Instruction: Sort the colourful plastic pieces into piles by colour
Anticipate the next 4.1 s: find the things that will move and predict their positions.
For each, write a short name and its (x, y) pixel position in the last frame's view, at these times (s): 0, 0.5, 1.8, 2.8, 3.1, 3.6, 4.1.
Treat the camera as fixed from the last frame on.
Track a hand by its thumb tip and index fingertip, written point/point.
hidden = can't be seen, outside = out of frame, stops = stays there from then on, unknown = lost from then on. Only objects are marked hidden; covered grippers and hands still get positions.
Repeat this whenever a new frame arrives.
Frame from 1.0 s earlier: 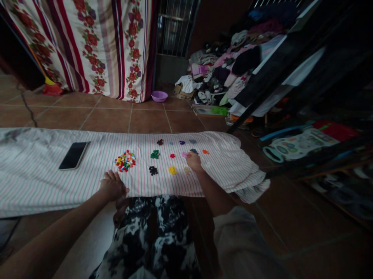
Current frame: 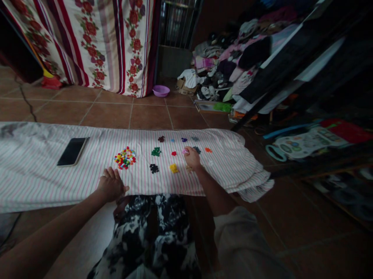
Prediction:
small lime green plastic piece: hidden hidden hidden hidden hidden (120, 151) (130, 151)
right hand: (187, 154)/(184, 149) (189, 155)/(185, 149) (135, 155)/(130, 156) (125, 152)/(124, 152) (123, 152)/(122, 152) (123, 152)/(121, 153) (134, 152)/(131, 151)

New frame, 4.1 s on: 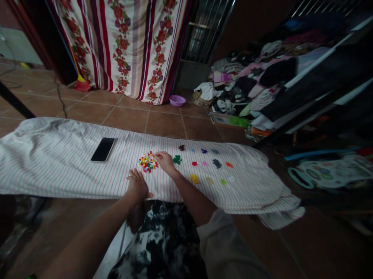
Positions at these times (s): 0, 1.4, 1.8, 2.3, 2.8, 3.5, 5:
small lime green plastic piece: (154, 156) (214, 181) (215, 180) (223, 184) (218, 182) (224, 184) hidden
left hand: (152, 193)/(140, 172) (150, 193)/(139, 172) (150, 193)/(138, 173) (150, 193)/(138, 172) (150, 193)/(138, 172) (150, 193)/(139, 172) (141, 170)/(133, 163)
right hand: (157, 157)/(154, 156) (216, 184)/(211, 179) (217, 184)/(211, 177) (225, 188)/(220, 182) (218, 186)/(213, 181) (213, 189)/(205, 184) (158, 160)/(154, 159)

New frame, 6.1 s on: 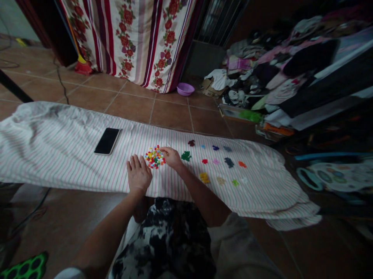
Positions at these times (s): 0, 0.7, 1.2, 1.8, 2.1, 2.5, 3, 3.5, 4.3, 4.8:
small lime green plastic piece: hidden hidden (158, 151) (181, 160) (223, 170) (237, 183) (236, 183) (238, 185) (234, 184) (235, 183)
right hand: (163, 153)/(158, 150) (160, 152)/(158, 151) (161, 153)/(157, 152) (184, 163)/(179, 160) (227, 175)/(222, 169) (243, 186)/(237, 181) (240, 188)/(235, 182) (239, 191)/(234, 188) (234, 186)/(232, 181) (233, 184)/(231, 180)

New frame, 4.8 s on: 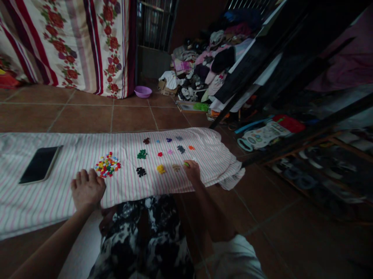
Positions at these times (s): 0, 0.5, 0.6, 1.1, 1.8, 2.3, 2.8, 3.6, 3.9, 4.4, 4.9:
small lime green plastic piece: hidden hidden hidden hidden hidden hidden hidden (113, 160) (120, 163) (162, 160) (189, 167)
right hand: (185, 166)/(183, 163) (186, 166)/(185, 162) (188, 166)/(186, 162) (192, 168)/(190, 164) (141, 167)/(135, 165) (120, 161)/(116, 162) (120, 161)/(116, 162) (116, 161)/(112, 160) (122, 164)/(118, 164) (163, 161)/(160, 159) (192, 170)/(189, 167)

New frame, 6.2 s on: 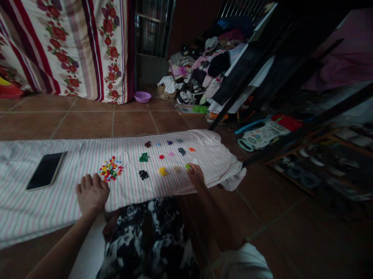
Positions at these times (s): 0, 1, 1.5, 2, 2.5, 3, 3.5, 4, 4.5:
small lime green plastic piece: hidden hidden hidden (117, 170) (117, 174) (120, 176) (176, 167) (190, 169) (190, 167)
right hand: (190, 170)/(187, 165) (161, 168)/(155, 165) (118, 180)/(112, 177) (118, 173)/(115, 169) (118, 176)/(117, 176) (121, 179)/(121, 177) (178, 167)/(177, 167) (194, 170)/(191, 170) (193, 167)/(191, 166)

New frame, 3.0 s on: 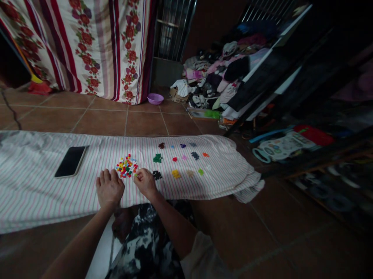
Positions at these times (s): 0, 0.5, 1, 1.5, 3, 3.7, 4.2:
small lime green plastic piece: (136, 174) (190, 171) (204, 175) (203, 173) hidden hidden hidden
right hand: (137, 178)/(136, 176) (193, 172)/(191, 171) (207, 177)/(205, 176) (207, 174)/(204, 172) (139, 180)/(133, 173) (136, 173)/(133, 167) (136, 175)/(132, 174)

